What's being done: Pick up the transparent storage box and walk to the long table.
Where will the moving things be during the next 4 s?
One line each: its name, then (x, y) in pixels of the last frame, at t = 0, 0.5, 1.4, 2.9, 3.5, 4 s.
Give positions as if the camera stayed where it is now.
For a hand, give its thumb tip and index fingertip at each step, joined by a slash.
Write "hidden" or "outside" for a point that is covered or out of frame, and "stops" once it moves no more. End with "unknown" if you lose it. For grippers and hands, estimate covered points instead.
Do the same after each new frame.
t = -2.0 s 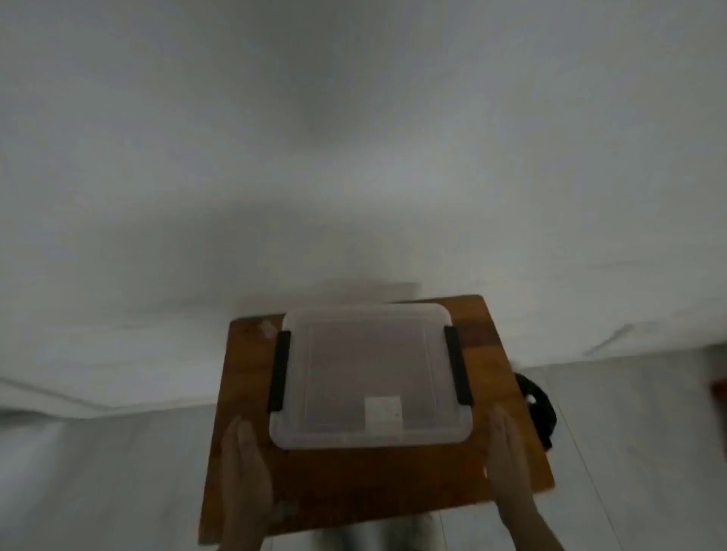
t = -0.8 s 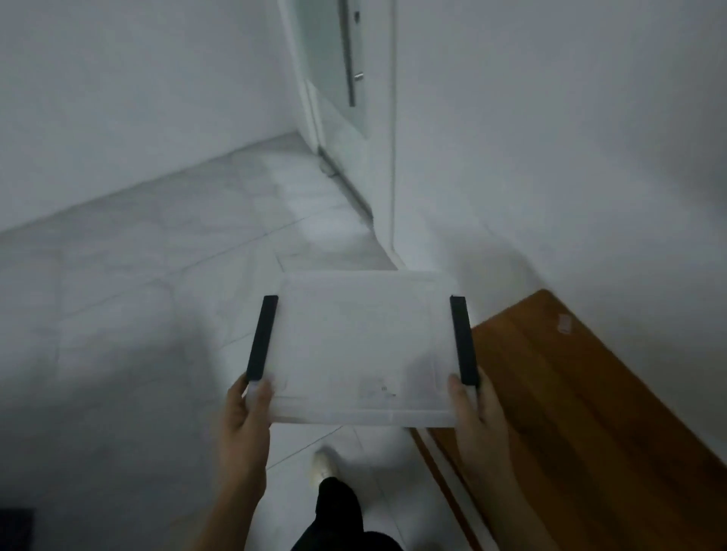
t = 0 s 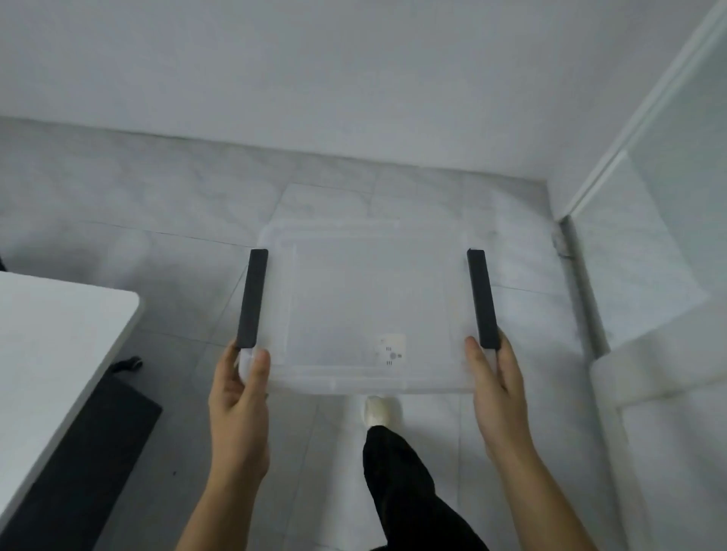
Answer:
transparent storage box with black latches: (368, 312) (192, 150) (19, 52) outside outside outside
transparent storage box lid: (368, 306) (189, 144) (15, 47) outside outside outside
small white box: (387, 350) (222, 176) (50, 71) outside outside outside
left hand: (260, 351)/(256, 332) (114, 170)/(105, 162) outside outside outside outside
right hand: (470, 339)/(481, 319) (261, 122)/(262, 118) (66, 31)/(64, 24) outside outside outside

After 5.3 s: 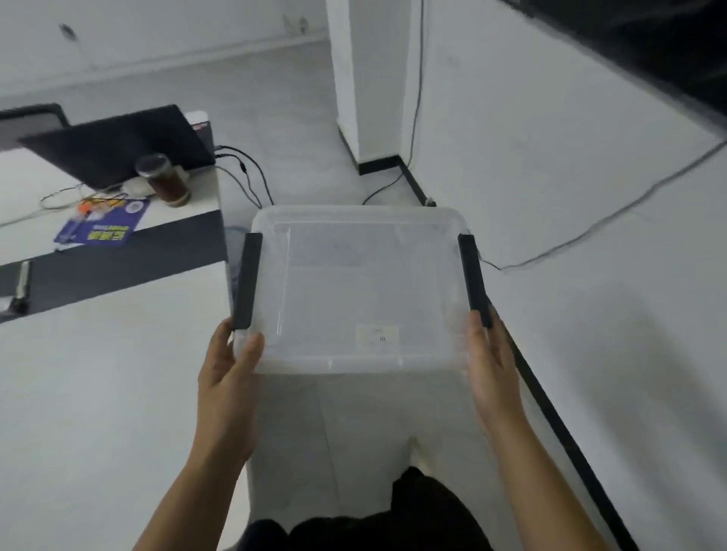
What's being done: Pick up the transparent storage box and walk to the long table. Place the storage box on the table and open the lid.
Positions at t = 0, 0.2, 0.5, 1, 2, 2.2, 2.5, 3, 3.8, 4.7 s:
transparent storage box with black latches: (359, 293) (269, 239) (143, 248) (67, 249) (19, 275) (25, 274) stops
transparent storage box lid: (359, 287) (269, 237) (144, 249) (69, 253) (21, 281) (20, 282) (20, 282) (10, 261) (175, 283) (176, 278)
small white box: (377, 337) (306, 283) (203, 276) (132, 268) (84, 283) stops
left hand: (256, 335)/(257, 313) (184, 311)/(173, 293) (88, 333)/(63, 337) (53, 320)/(33, 326) outside outside outside outside (177, 333)/(175, 341) (89, 304)/(57, 313)
right hand: (479, 312)/(481, 295) (375, 219)/(372, 208) (226, 197)/(227, 195) (119, 202)/(118, 201) (43, 224)/(52, 220) (45, 221)/(50, 219) (51, 213)/(51, 212) (52, 208)/(52, 209) (186, 244)/(184, 230) (71, 275)/(65, 285)

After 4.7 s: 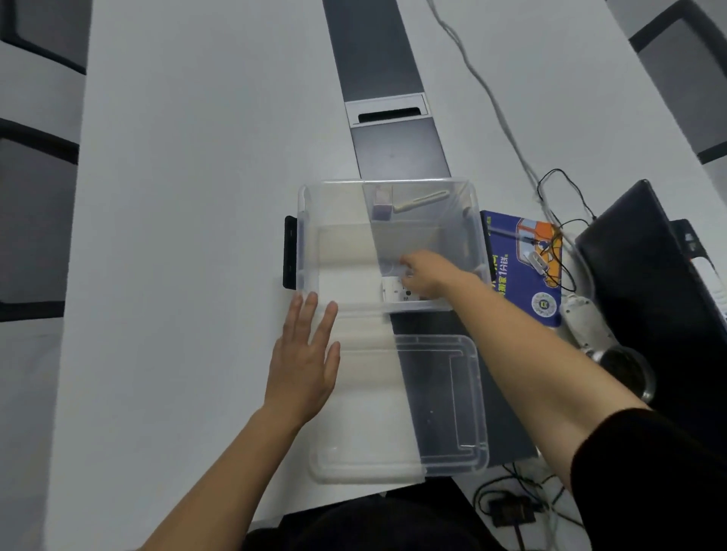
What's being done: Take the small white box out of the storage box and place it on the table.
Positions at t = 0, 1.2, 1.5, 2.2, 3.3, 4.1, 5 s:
small white box: (401, 290) (338, 355) (340, 370) (351, 365) (267, 402) (200, 396) (187, 396)
left hand: (334, 345)/(328, 306) (320, 350)/(325, 336) (322, 367)/(315, 356) (327, 382)/(326, 351) (249, 403)/(255, 403) (165, 411)/(182, 391) (217, 387)/(219, 371)
right hand: (406, 279)/(401, 264) (383, 370)/(369, 333) (362, 372)/(361, 346) (372, 372)/(376, 335) (263, 402)/(269, 373) (211, 406)/(212, 389) (358, 385)/(373, 365)

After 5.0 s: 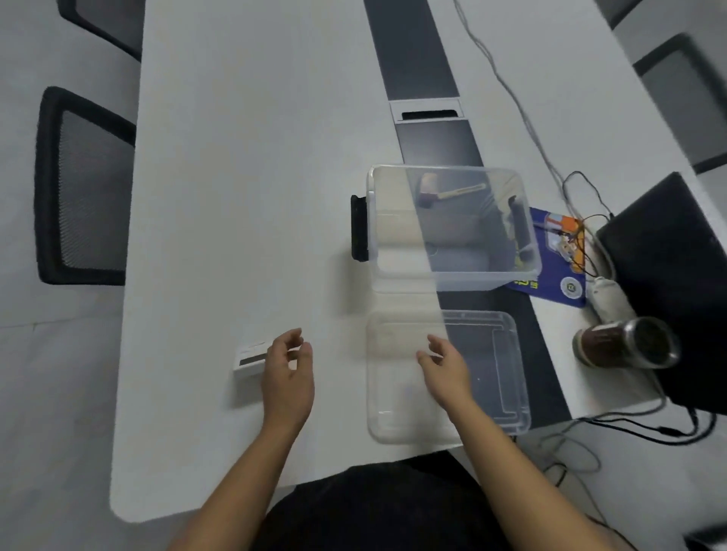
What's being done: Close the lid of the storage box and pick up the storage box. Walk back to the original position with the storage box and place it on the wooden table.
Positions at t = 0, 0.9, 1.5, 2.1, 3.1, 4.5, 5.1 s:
transparent storage box with black latches: (449, 228) (449, 228) (449, 228) (449, 228) (444, 271) (437, 355) outside
transparent storage box lid: (446, 376) (451, 365) (457, 222) (446, 227) (445, 264) (428, 342) outside
left hand: (303, 342)/(300, 330) (386, 372)/(376, 355) (390, 236)/(381, 218) (381, 242)/(368, 204) (425, 281)/(357, 267) (372, 417)/(325, 407) unknown
right hand: (421, 350)/(430, 335) (528, 369)/(537, 364) (545, 237)/(549, 217) (532, 238)/(536, 224) (513, 271)/(530, 277) (522, 333)/(523, 275) outside

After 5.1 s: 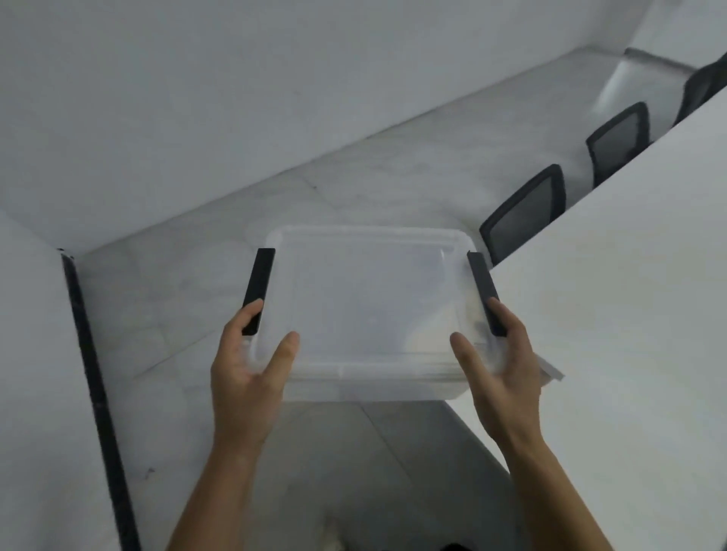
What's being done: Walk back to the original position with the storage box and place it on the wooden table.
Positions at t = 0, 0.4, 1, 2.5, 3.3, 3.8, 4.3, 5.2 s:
transparent storage box with black latches: (370, 315) (307, 201) (339, 54) outside outside outside outside outside
transparent storage box lid: (370, 302) (313, 201) (342, 61) outside outside outside outside outside
left hand: (294, 335)/(267, 300) (252, 218)/(236, 199) (304, 74)/(296, 58) outside outside outside outside outside
right hand: (456, 338)/(487, 299) (372, 228)/(402, 207) (378, 74)/(402, 65) outside outside outside outside outside

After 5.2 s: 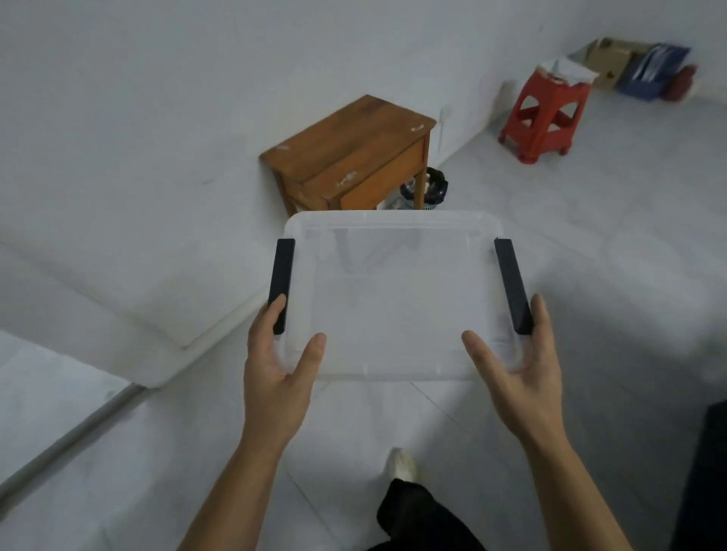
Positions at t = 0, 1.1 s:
transparent storage box with black latches: (395, 298) (355, 74)
transparent storage box lid: (395, 293) (355, 72)
left hand: (320, 333)/(282, 293) (329, 90)/(311, 84)
right hand: (470, 338)/(537, 293) (384, 73)/(404, 58)

